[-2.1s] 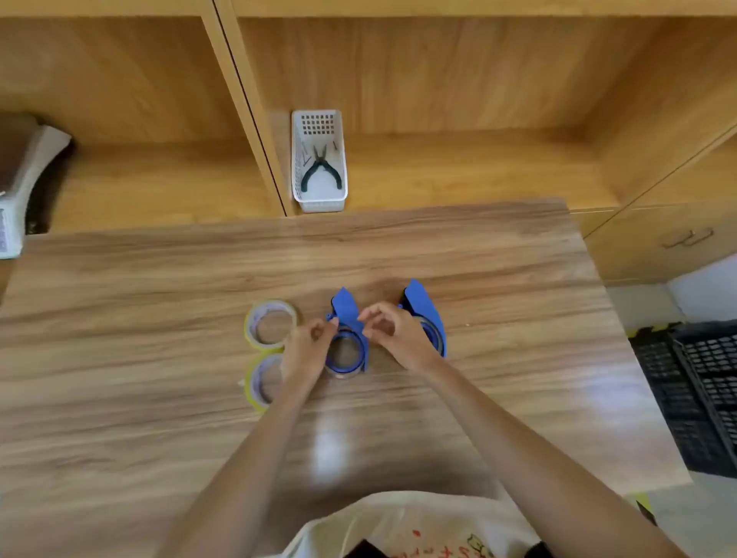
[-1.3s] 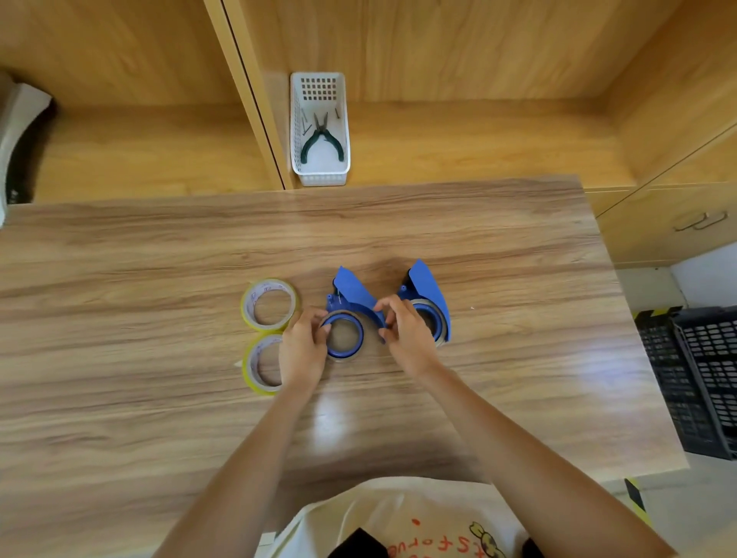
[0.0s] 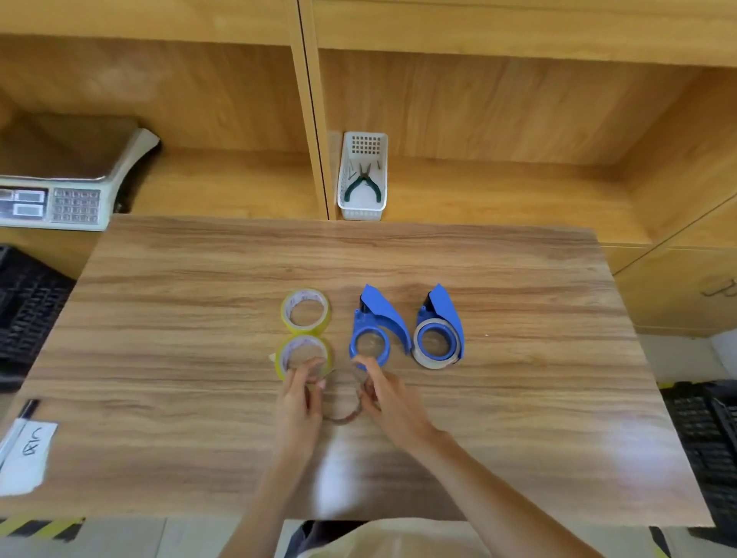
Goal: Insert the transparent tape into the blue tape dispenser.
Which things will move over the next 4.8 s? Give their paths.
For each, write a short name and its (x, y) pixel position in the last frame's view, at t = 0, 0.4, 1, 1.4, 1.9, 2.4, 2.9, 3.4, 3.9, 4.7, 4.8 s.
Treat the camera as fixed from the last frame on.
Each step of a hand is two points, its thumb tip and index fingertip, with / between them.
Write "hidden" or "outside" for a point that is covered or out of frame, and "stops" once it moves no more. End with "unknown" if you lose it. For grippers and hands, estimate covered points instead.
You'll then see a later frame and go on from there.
thin transparent tape roll with red print: (339, 395) (321, 433) (321, 431) (315, 431) stops
thin pale transparent tape roll: (435, 344) (435, 344) (435, 344) (435, 344) (437, 342) (438, 342) (445, 340) (426, 339) (324, 419) (312, 430) (311, 431)
left hand: (320, 384)/(321, 363) (298, 426)/(292, 432) (322, 398)/(312, 387) (449, 347)/(426, 301) (451, 355)/(430, 312) (448, 359)/(434, 309) (462, 358)/(442, 308) (444, 361)/(417, 308) (350, 446)/(313, 387) (330, 452)/(304, 396) (306, 424)/(296, 384)
right hand: (361, 391)/(353, 361) (341, 420)/(333, 400) (367, 366)/(360, 348) (461, 332)/(466, 297) (457, 350)/(459, 312) (480, 341)/(466, 307) (470, 333)/(469, 315) (449, 331)/(443, 319) (343, 407)/(341, 390) (331, 395)/(331, 397) (340, 386)/(327, 379)

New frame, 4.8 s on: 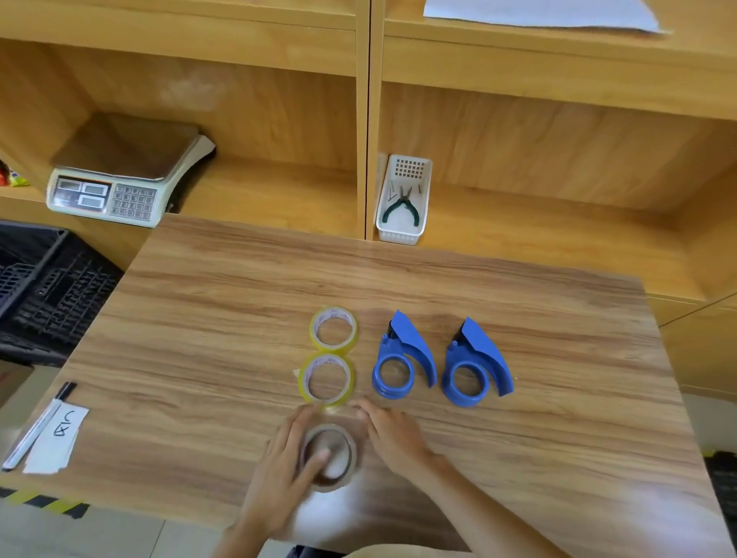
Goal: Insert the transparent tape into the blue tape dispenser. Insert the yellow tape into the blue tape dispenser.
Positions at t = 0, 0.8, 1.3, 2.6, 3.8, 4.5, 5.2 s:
yellow tape roll: (326, 380) (329, 379) (369, 357) (396, 375) stops
yellow tape roll: (333, 329) (333, 329) (333, 329) (333, 329) (334, 330) (369, 311) (460, 357)
left hand: (325, 450)/(318, 406) (314, 412)/(335, 403) (351, 402)/(374, 386) (372, 426)/(390, 397) (308, 365)/(323, 343) (348, 366)/(369, 328) (447, 411)/(466, 390)
right hand: (361, 414)/(349, 404) (366, 396)/(345, 377) (417, 365)/(392, 371) (446, 361)/(447, 341) (369, 348)/(350, 327) (399, 321)/(389, 315) (507, 365)/(482, 354)

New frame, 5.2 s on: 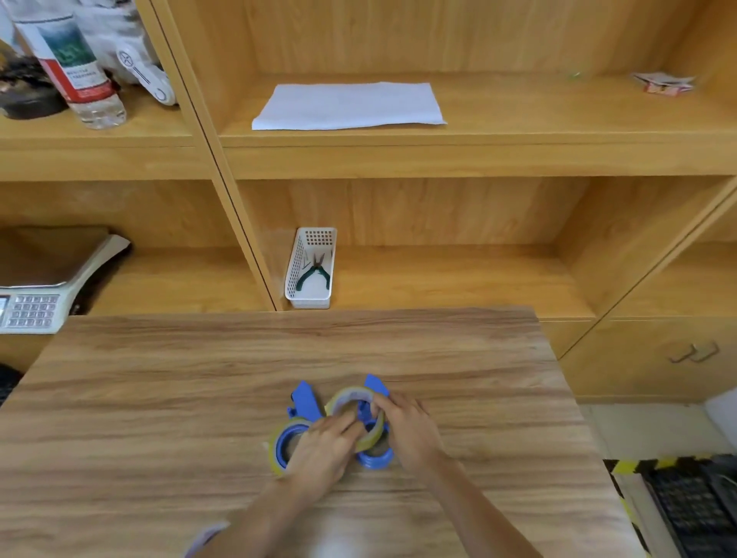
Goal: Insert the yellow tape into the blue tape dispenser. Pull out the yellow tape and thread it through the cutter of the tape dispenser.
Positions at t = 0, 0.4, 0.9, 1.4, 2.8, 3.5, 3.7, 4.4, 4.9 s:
blue tape dispenser: (302, 416) (302, 416) (302, 416) (302, 416) (299, 422) (337, 381) (341, 385) (358, 397) (355, 410)
blue tape dispenser: (375, 416) (378, 407) (380, 413) (379, 419) (386, 437) stops
yellow tape roll: (291, 446) (291, 446) (291, 446) (291, 446) (295, 451) (319, 407) (329, 419) (356, 439) (354, 455)
yellow tape roll: (355, 418) (367, 437) (373, 442) (371, 442) (381, 450) stops
left hand: (344, 480)/(357, 453) (366, 513)/(378, 476) (376, 520)/(385, 474) (343, 513)/(370, 485) (281, 441)/(281, 415) (302, 426)/(312, 409) (324, 439)/(334, 405) (360, 448)/(366, 443) (356, 442)/(357, 444)
right hand: (391, 419)/(372, 411) (403, 441)/(386, 429) (409, 446)/(391, 428) (416, 437)/(405, 414) (311, 439)/(324, 405) (339, 404)/(347, 386) (341, 409)/(346, 385) (373, 376)/(359, 379) (372, 391)/(358, 392)

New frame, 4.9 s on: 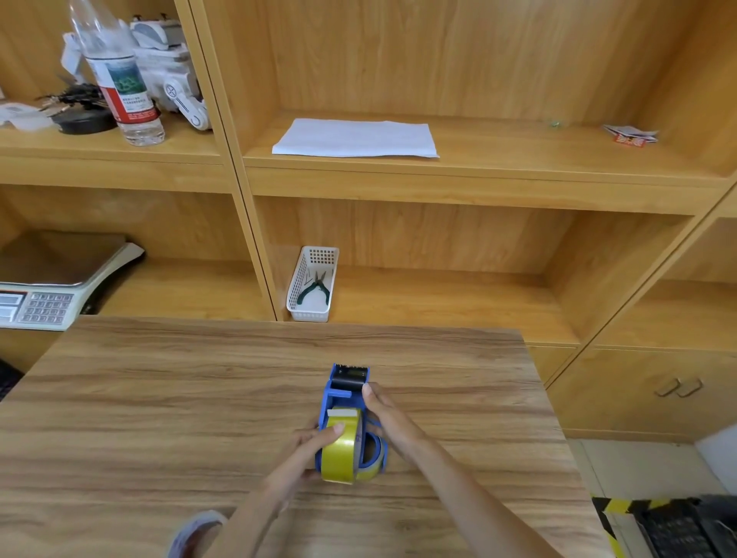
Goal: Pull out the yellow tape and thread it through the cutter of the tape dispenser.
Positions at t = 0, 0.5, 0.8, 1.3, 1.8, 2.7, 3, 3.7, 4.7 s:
left hand: (345, 429)/(345, 437) (348, 431)/(357, 442) (345, 420)/(356, 430) (358, 456)/(358, 443) (351, 448)/(362, 453) (348, 424)/(353, 458) (344, 425)/(352, 460) (355, 426)/(360, 436) (366, 433)/(369, 447)
right hand: (363, 391)/(350, 392) (353, 393)/(346, 393) (350, 391)/(355, 384) (352, 389)/(351, 389) (361, 394)/(352, 399) (358, 393)/(348, 395) (363, 401)/(366, 375) (359, 399)/(364, 403) (359, 402)/(363, 405)

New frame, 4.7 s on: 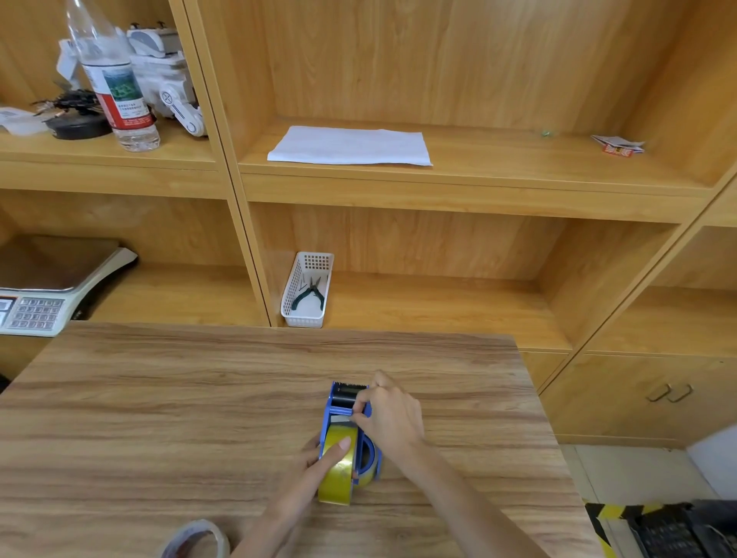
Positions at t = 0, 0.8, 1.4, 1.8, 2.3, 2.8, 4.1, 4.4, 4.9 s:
blue tape dispenser: (343, 422) (344, 423) (348, 436) (349, 439) (350, 443) (358, 455) (357, 439) (354, 439) (340, 421)
yellow tape roll: (339, 464) (338, 465) (337, 478) (342, 482) (341, 488) (346, 499) (340, 481) (335, 479) (326, 457)
left hand: (359, 439)/(363, 454) (352, 453)/(357, 476) (351, 452)/(356, 461) (355, 454)/(358, 468) (346, 448)/(360, 473) (358, 480)/(359, 507) (339, 467)/(345, 499) (339, 464)/(340, 495) (317, 437)/(330, 463)
right hand: (353, 408)/(357, 411) (358, 411)/(360, 415) (362, 405)/(363, 407) (363, 401)/(372, 408) (367, 401)/(372, 406) (380, 399)/(380, 404) (380, 410)/(378, 406) (376, 409)/(369, 401) (360, 385)/(352, 396)

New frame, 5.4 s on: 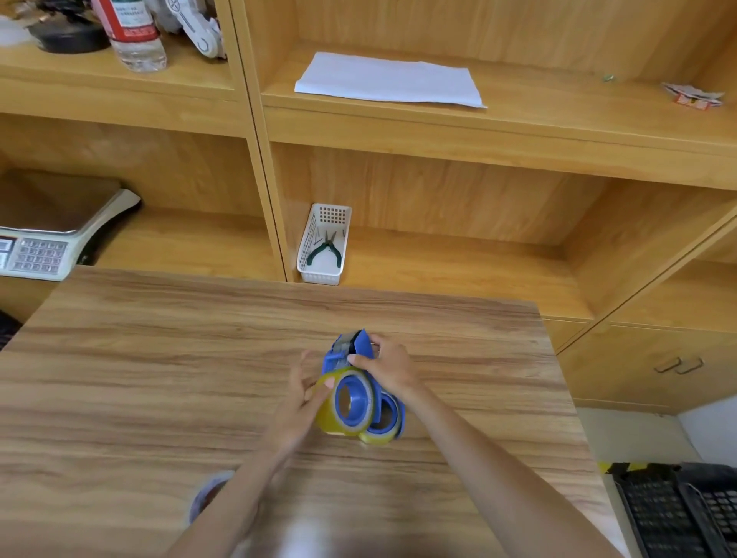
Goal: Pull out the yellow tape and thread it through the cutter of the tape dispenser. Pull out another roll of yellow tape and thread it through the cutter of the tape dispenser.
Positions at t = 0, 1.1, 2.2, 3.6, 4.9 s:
blue tape dispenser: (351, 374) (300, 376) (311, 383) stops
blue tape dispenser: (389, 408) (389, 408) (377, 395) (360, 369) (366, 364)
yellow tape roll: (346, 403) (296, 401) (299, 406) stops
yellow tape roll: (381, 422) (381, 422) (373, 417) (352, 404) (364, 399)
left hand: (332, 378)/(317, 349) (282, 402)/(287, 349) (317, 455)/(333, 402) (365, 378)/(373, 381) (377, 374)/(388, 376)
right hand: (345, 355)/(357, 341) (302, 367)/(322, 343) (400, 410)/(386, 359) (382, 352)/(374, 359) (379, 351)/(382, 359)

